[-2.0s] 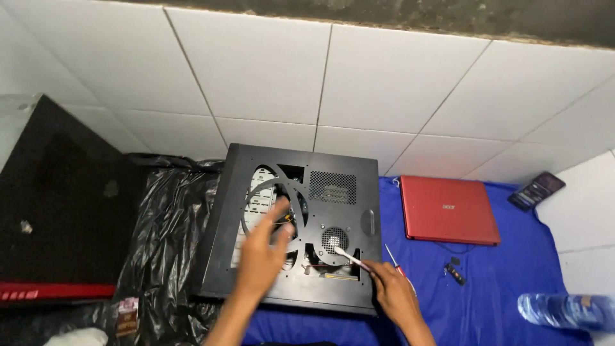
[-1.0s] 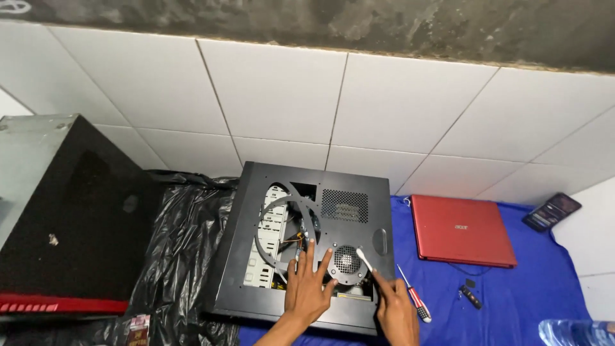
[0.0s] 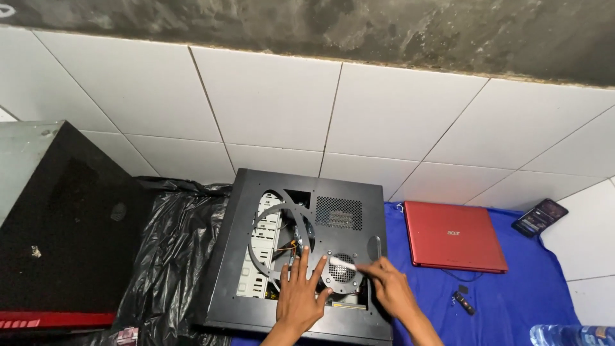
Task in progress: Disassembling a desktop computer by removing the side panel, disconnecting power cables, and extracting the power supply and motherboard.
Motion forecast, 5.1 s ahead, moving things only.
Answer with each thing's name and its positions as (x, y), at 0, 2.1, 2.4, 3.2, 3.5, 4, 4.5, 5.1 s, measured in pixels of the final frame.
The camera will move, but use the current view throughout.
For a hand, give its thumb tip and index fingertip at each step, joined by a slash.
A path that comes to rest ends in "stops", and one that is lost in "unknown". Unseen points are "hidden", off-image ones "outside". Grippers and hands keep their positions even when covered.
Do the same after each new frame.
white and pink toothbrush: (353, 267) (364, 222) (367, 223) (359, 261) (369, 281) (370, 302) (394, 334) (397, 324)
left hand: (332, 288)/(325, 255) (353, 325)/(341, 270) (312, 274)/(303, 245) (316, 282)/(308, 253) (316, 283)/(309, 254) (316, 285)/(309, 256) (322, 291)/(312, 260) (334, 305)/(324, 278)
right hand: (379, 278)/(359, 266) (381, 240)/(369, 222) (380, 241)/(369, 225) (376, 273)/(365, 261) (387, 297)/(376, 284) (390, 317)/(375, 306) outside/(398, 337) (403, 333)/(396, 320)

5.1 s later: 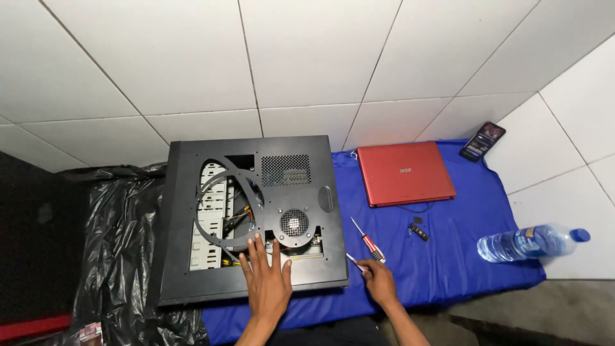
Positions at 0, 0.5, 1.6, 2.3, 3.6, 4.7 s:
red-handled screwdriver: (368, 241) (368, 241) (361, 163) (360, 161) (359, 160) (357, 157)
left hand: (288, 261)/(274, 239) (322, 246)/(296, 226) (344, 177)/(327, 152) stops
right hand: (365, 272)/(358, 262) (378, 254)/(381, 240) (379, 160)/(373, 153) (380, 160)/(372, 153) (377, 143)/(368, 145) (368, 141)/(366, 146)

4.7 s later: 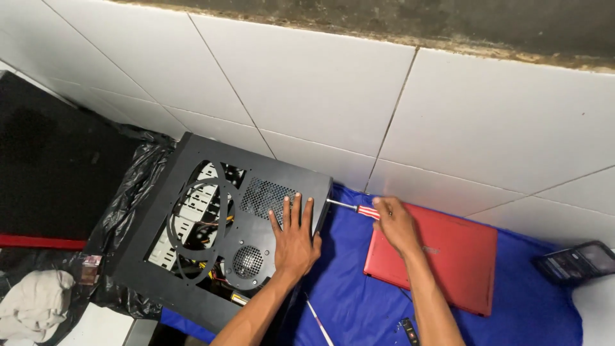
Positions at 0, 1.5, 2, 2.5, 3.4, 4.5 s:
red-handled screwdriver: (362, 210) (363, 207) (363, 205) (360, 226) (349, 190) (351, 196)
left hand: (317, 235)/(311, 199) (323, 212)/(312, 184) stops
right hand: (372, 201)/(373, 203) (374, 206)/(382, 195) (379, 195)/(380, 193) (365, 241)/(368, 240) (328, 198)/(329, 192) (330, 201)/(332, 195)

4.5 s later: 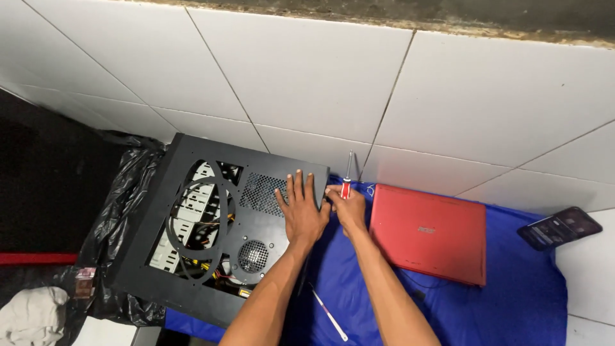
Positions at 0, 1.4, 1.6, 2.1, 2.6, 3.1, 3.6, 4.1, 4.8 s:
red-handled screwdriver: (347, 185) (348, 181) (343, 182) (339, 186) (372, 202) (423, 249) (367, 304) (362, 312) (362, 312)
small silver screw: hidden (327, 189) (327, 188) (328, 191) (372, 219) (408, 242) stops
left hand: (326, 203)/(311, 176) (325, 203)/(310, 176) (324, 202)/(310, 176) (324, 203)/(310, 176) (323, 203)/(310, 177) (323, 208)/(310, 178) (262, 281)/(271, 264) (181, 244)/(181, 233) (176, 248)/(179, 248)
right hand: (327, 191)/(328, 185) (325, 192)/(329, 184) (328, 188)/(329, 186) (330, 193)/(331, 186) (360, 209)/(361, 204) (414, 255)/(419, 249) (367, 317)/(375, 308) (295, 269)/(314, 264) (292, 277)/(303, 273)

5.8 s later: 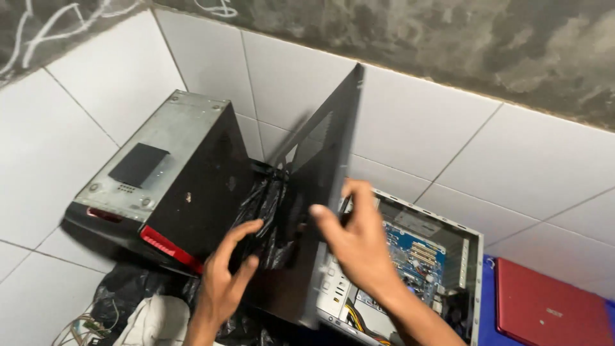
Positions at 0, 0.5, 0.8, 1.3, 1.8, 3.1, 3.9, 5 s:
black vented side panel: (312, 202) (241, 185) (223, 185) (205, 193) (230, 200) stops
left hand: (254, 259)/(258, 226) (217, 248)/(211, 234) (192, 229)/(192, 223) (181, 262)/(159, 259) (323, 264)/(303, 245) (316, 280)/(300, 264) outside outside
right hand: (318, 207)/(335, 201) (212, 199)/(236, 191) (222, 214)/(231, 187) (389, 293)/(388, 286) outside/(468, 341) outside/(479, 345) outside outside

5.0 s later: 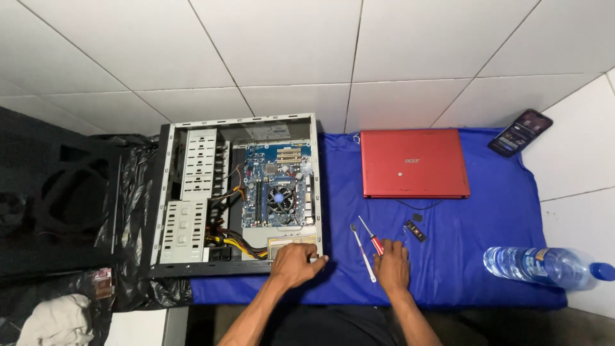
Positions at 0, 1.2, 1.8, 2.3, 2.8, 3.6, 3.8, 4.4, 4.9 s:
red-handled screwdriver: (374, 239) (380, 258) (367, 249) (364, 254) (359, 257) (337, 254) stops
left hand: (325, 258)/(305, 266) (324, 245)/(313, 234) (308, 240)/(297, 228) (307, 240)/(285, 236) (300, 245)/(282, 238) (276, 238)/(251, 251) (277, 236)/(256, 254) (269, 237)/(261, 247) (257, 247)/(257, 248)
right hand: (376, 257)/(381, 243) (388, 263)/(385, 256) (374, 251)/(369, 245) (370, 256)/(367, 250) (370, 270)/(369, 256) (280, 255)/(281, 241) (284, 254)/(287, 233) (285, 253)/(297, 236) (288, 253)/(297, 251)

